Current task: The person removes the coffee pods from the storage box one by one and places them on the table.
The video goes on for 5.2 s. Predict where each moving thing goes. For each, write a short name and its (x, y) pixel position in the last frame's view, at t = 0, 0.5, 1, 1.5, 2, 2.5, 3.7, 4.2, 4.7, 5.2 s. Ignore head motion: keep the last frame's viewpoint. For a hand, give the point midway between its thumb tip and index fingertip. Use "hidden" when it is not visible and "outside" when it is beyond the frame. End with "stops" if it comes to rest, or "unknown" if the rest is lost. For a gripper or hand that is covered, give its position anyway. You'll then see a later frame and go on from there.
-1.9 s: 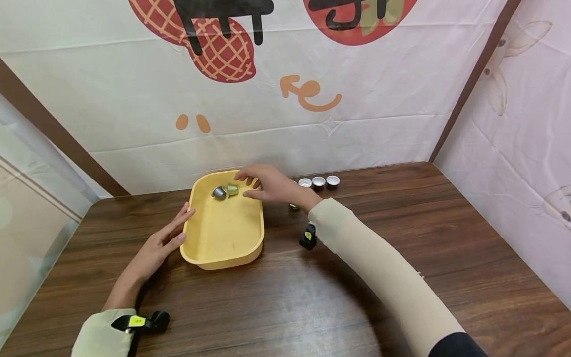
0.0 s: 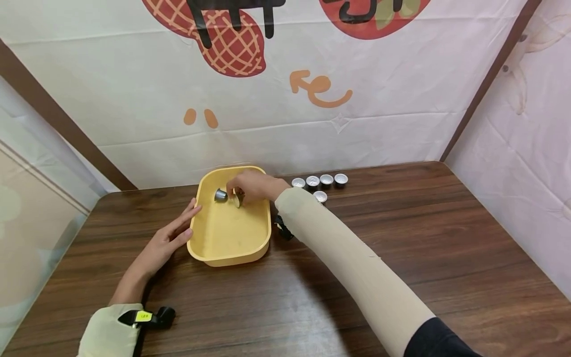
olive green coffee pod: (238, 198) (239, 199) (240, 200) (239, 193) (255, 176) (288, 172) (337, 193) stops
right hand: (227, 200) (228, 201) (228, 200) (225, 195) (241, 180) (273, 175) (321, 193) stops

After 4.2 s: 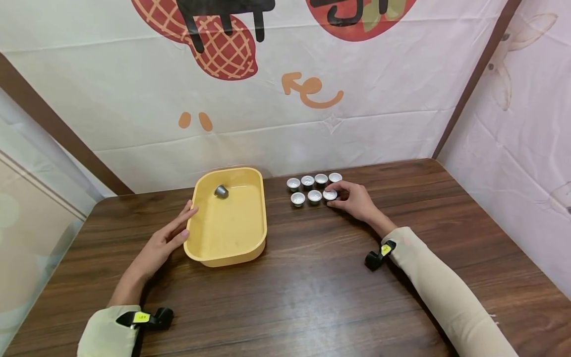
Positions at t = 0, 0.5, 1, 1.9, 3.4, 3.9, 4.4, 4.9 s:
right hand: (315, 197) (314, 196) (315, 196) (312, 191) (216, 190) (210, 196) (206, 195) (205, 201)

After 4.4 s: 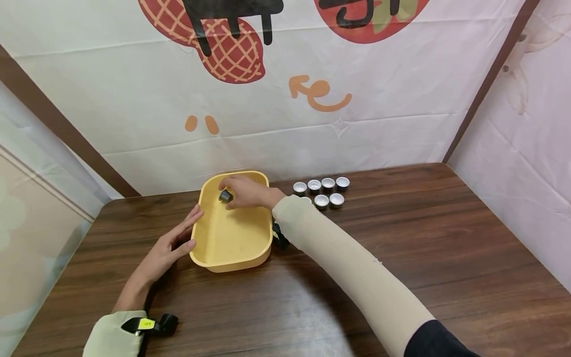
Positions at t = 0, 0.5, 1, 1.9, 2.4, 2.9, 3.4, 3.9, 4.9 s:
dark gray metallic coffee pod: (226, 196) (223, 204) (226, 211) (227, 215) (228, 205) (249, 189) (283, 178) (321, 178) (355, 193)
right hand: (211, 199) (210, 204) (215, 214) (215, 218) (215, 209) (235, 194) (269, 182) (307, 182) (341, 195)

